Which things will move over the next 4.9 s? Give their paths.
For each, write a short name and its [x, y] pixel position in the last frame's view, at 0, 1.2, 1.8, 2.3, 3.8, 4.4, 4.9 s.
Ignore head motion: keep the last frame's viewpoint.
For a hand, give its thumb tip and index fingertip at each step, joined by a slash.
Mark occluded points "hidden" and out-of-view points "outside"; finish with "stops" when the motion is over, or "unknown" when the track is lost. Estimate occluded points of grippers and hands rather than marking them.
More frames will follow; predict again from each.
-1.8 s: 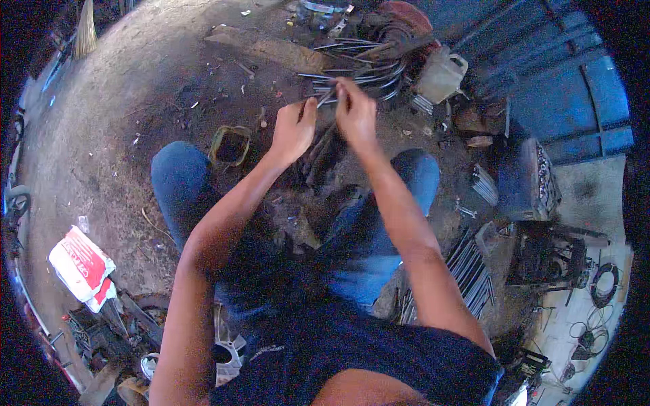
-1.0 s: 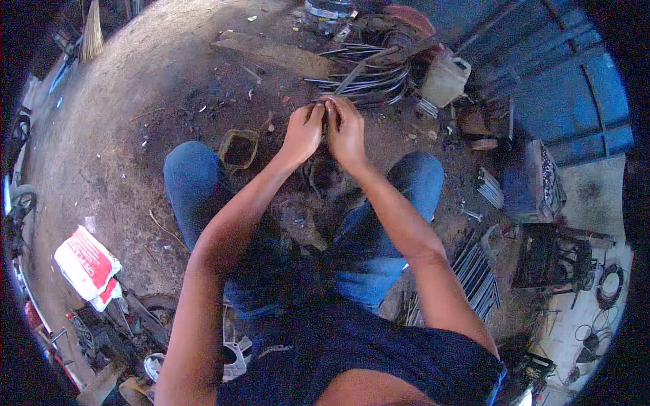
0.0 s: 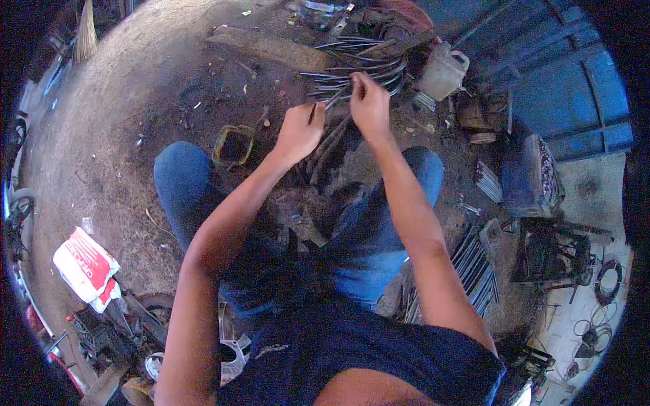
U-shaped metal rod: [335, 98] [337, 94] [338, 95] [328, 98] [336, 111] [316, 118] [313, 71]
dark cloth rag: [329, 154] [329, 154] [329, 154] [329, 154] [371, 123] [351, 133] [324, 105]
left hand: [320, 106]/[315, 119] [317, 105]/[313, 116] [317, 107]/[313, 120] [316, 109]/[312, 122] [322, 119]/[315, 131] [320, 126]/[317, 130] [304, 98]/[299, 105]
right hand: [347, 88]/[345, 85] [353, 83]/[351, 73] [355, 78]/[353, 73] [344, 86]/[338, 82] [374, 82]/[359, 74] [352, 86]/[345, 86] [313, 131]/[311, 100]

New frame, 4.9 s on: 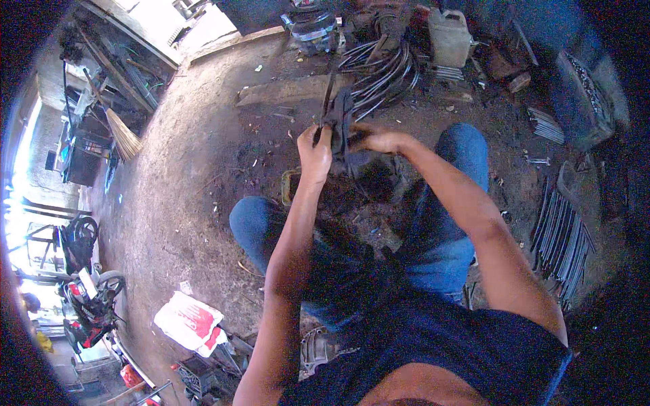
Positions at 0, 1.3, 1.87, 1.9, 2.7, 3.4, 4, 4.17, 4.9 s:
U-shaped metal rod: [328, 99] [372, 122] [389, 124] [381, 124] [376, 109] [385, 134] [385, 123] [371, 115] [317, 71]
dark cloth rag: [343, 127] [378, 134] [381, 112] [372, 115] [362, 99] [356, 117] [358, 106] [365, 104] [360, 64]
left hand: [332, 125]/[331, 132] [371, 141]/[366, 148] [383, 163]/[374, 168] [381, 162]/[372, 168] [318, 93]/[316, 73] [308, 82]/[282, 103] [315, 92]/[298, 117] [293, 89]/[288, 115] [262, 77]/[274, 87]
right hand: [354, 149]/[343, 122] [373, 86]/[369, 95] [393, 68]/[385, 76] [386, 70]/[380, 78] [356, 105]/[362, 113] [357, 136]/[368, 132] [357, 127]/[367, 122] [367, 125]/[373, 115] [366, 79]/[369, 69]

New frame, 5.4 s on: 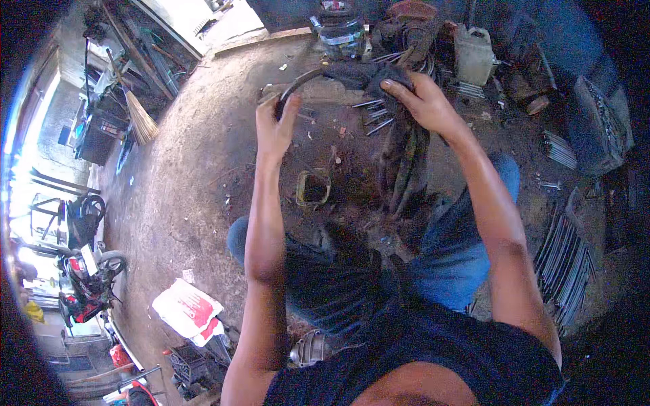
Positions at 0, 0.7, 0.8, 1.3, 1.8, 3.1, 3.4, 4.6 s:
U-shaped metal rod: [303, 79] [224, 90] [235, 94] [373, 106] [398, 124] [377, 140] [375, 141] [372, 148]
dark cloth rag: [398, 117] [415, 174] [413, 176] [415, 186] stops
left hand: [282, 91]/[292, 110] [224, 107]/[241, 130] [235, 106]/[251, 131] [360, 128]/[346, 142] [360, 126]/[374, 119] [275, 95]/[318, 75] [275, 95]/[314, 80] [307, 98]/[340, 104]
right hand: [386, 86]/[388, 86] [422, 120]/[431, 130] [420, 120]/[436, 131] [399, 43]/[383, 52] [368, 28]/[371, 12] [474, 77]/[432, 62] [470, 77]/[427, 62] [449, 71]/[428, 74]

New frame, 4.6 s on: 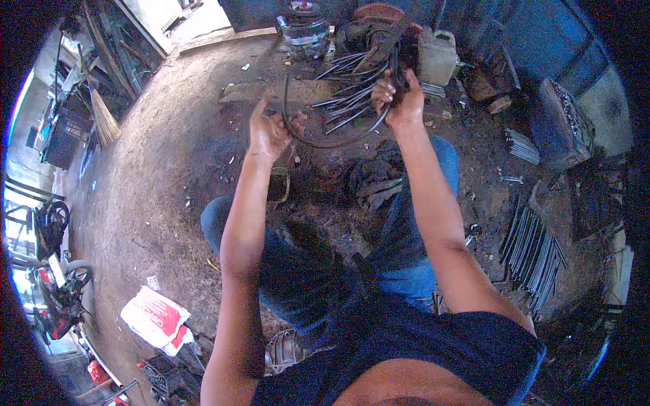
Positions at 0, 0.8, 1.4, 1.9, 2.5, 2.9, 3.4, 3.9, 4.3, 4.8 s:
U-shaped metal rod: [330, 146] [296, 89] [306, 133] [316, 135] [312, 137] [347, 130] [442, 101] [406, 57] [402, 86] [394, 130]
left hand: [266, 97]/[298, 103] [285, 97]/[290, 119] [248, 98]/[271, 107] [257, 107]/[271, 104] [225, 95]/[243, 115] [272, 102]/[293, 114] [258, 90]/[275, 95] [238, 100]/[250, 104] [229, 99]/[241, 103] [249, 96]/[260, 102]
right hand: [409, 71]/[388, 73] [400, 86]/[390, 88] [369, 92]/[348, 101] [375, 78]/[358, 73] [372, 83]/[356, 80] [378, 102]/[365, 108] [458, 66]/[458, 69] [434, 39]/[423, 41] [443, 81]/[433, 87] [463, 104]/[455, 107]

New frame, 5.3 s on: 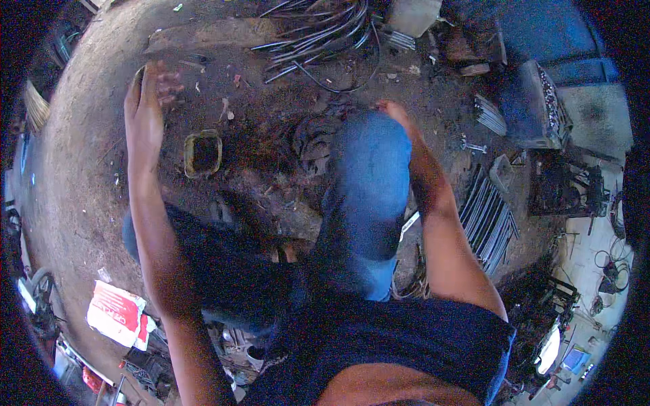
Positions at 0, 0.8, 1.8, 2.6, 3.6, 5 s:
U-shaped metal rod: [347, 91] [317, 91] [361, 13] [310, 15] hidden hidden
left hand: [151, 65]/[168, 64] [173, 102]/[168, 94] [195, 95]/[188, 90] [207, 98]/[190, 88] [209, 88]/[202, 92] [206, 99]/[194, 78]
right hand: [381, 90]/[373, 92] [349, 87]/[347, 89] outside [339, 21]/[338, 22] [339, 16]/[339, 15] [285, 46]/[268, 51]

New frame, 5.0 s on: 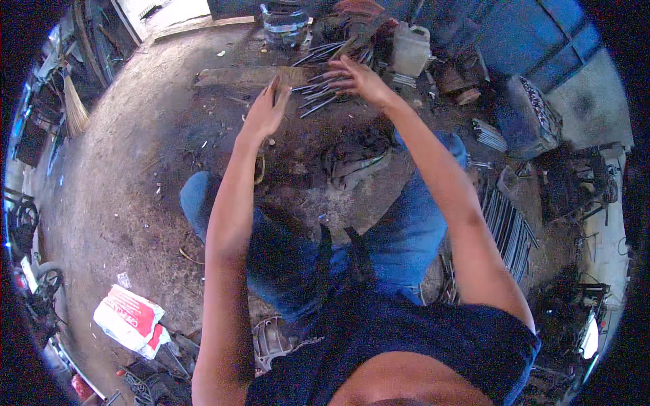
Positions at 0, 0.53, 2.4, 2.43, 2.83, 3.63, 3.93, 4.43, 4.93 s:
U-shaped metal rod: hidden hidden [438, 301] [447, 311] [488, 252] [365, 104] [334, 98] [317, 101] [317, 126]
left hand: [286, 90]/[274, 80] [371, 85]/[375, 64] [460, 268]/[469, 253] [464, 265]/[473, 250] [515, 214]/[521, 197] [334, 14]/[346, 24] [265, 10]/[281, 16] [256, 55]/[267, 54] [283, 77]/[295, 83]
right hand: [343, 56]/[329, 65] [455, 101]/[447, 87] [455, 288]/[446, 280] [455, 290]/[450, 282] [500, 258]/[498, 254] [402, 130]/[421, 111] [377, 84]/[385, 68] [375, 55]/[360, 55] [345, 72]/[331, 65]

